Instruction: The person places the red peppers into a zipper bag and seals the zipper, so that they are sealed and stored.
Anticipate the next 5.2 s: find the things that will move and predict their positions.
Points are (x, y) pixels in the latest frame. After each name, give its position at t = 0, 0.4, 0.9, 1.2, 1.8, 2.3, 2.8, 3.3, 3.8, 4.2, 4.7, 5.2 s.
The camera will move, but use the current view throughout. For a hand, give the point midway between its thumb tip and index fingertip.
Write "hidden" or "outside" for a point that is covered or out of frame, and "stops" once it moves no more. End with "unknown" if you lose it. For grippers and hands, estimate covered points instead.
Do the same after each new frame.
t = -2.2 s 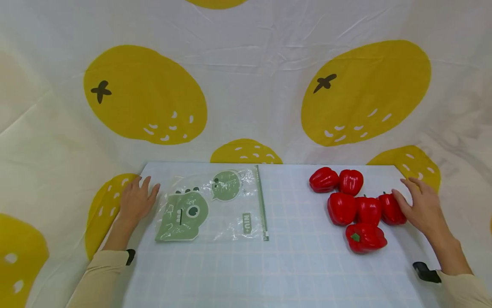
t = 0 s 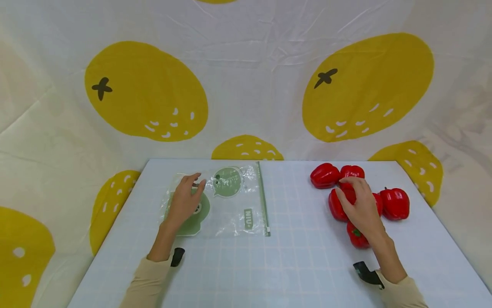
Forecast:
left hand: (201, 179) (213, 178) (229, 178) (237, 179) (250, 182) (260, 188) (263, 196) (261, 199) (258, 201) (258, 201) (257, 205) (251, 204)
right hand: (341, 189) (328, 189) (314, 188) (302, 189) (289, 187) (281, 188) (276, 190) (274, 193) (269, 202) (265, 207) (267, 216) (264, 216)

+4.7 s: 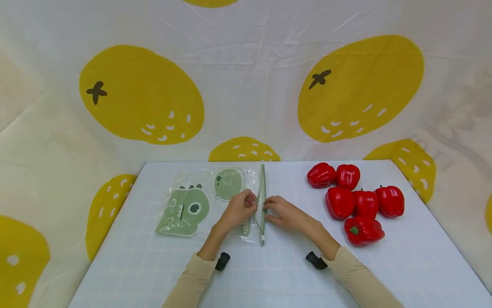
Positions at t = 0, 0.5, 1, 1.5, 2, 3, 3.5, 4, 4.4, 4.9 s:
left hand: (255, 205) (249, 205) (239, 201) (235, 201) (239, 210) (240, 203) stops
right hand: (265, 216) (262, 216) (260, 216) (258, 215) (258, 216) (266, 209) (284, 197) (305, 192) (322, 191) (333, 195)

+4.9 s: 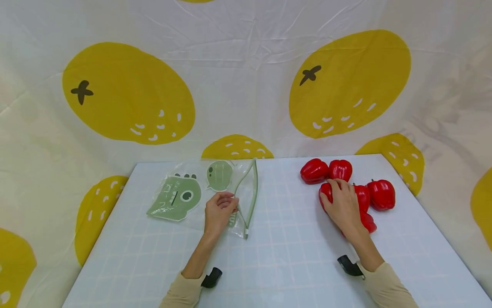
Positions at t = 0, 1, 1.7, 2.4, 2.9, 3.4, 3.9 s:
red bell pepper: (331, 197) (325, 197) (302, 189) (278, 185) (264, 185) (254, 188) (251, 189)
right hand: (326, 191) (323, 194) (305, 184) (284, 179) (269, 180) (259, 182) (255, 183)

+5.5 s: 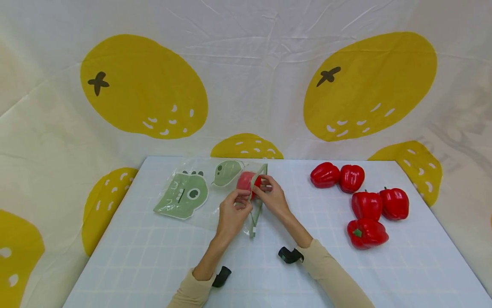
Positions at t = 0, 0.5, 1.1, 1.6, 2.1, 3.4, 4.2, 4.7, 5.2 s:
red bell pepper: (249, 185) (243, 183) (237, 181) (234, 180) (232, 180) (228, 180) stops
right hand: (256, 182) (252, 180) (245, 180) (241, 178) (239, 178) (271, 172) (302, 161) (321, 159) (330, 164)

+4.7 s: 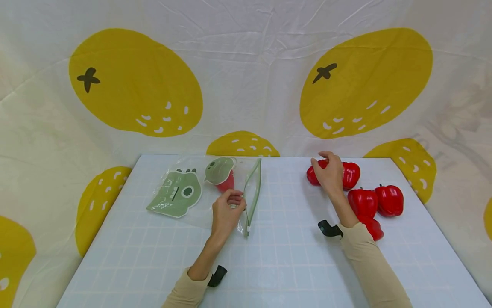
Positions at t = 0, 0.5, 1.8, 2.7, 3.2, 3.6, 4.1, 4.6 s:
red bell pepper: (320, 173) (320, 173) (314, 172) (299, 175) (287, 177) (277, 180) (263, 183) (255, 187)
right hand: (317, 157) (326, 162) (316, 166) (305, 170) (293, 173) (283, 175) (269, 179) (257, 182)

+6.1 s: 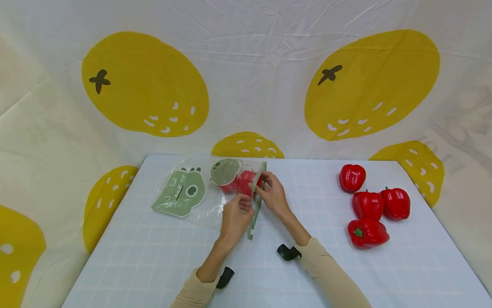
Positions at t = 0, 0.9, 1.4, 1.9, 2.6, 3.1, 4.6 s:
red bell pepper: (248, 183) (240, 182) (236, 182) (234, 181) stops
right hand: (254, 180) (246, 180) (246, 181) (240, 178) (252, 182) (260, 183) (315, 185)

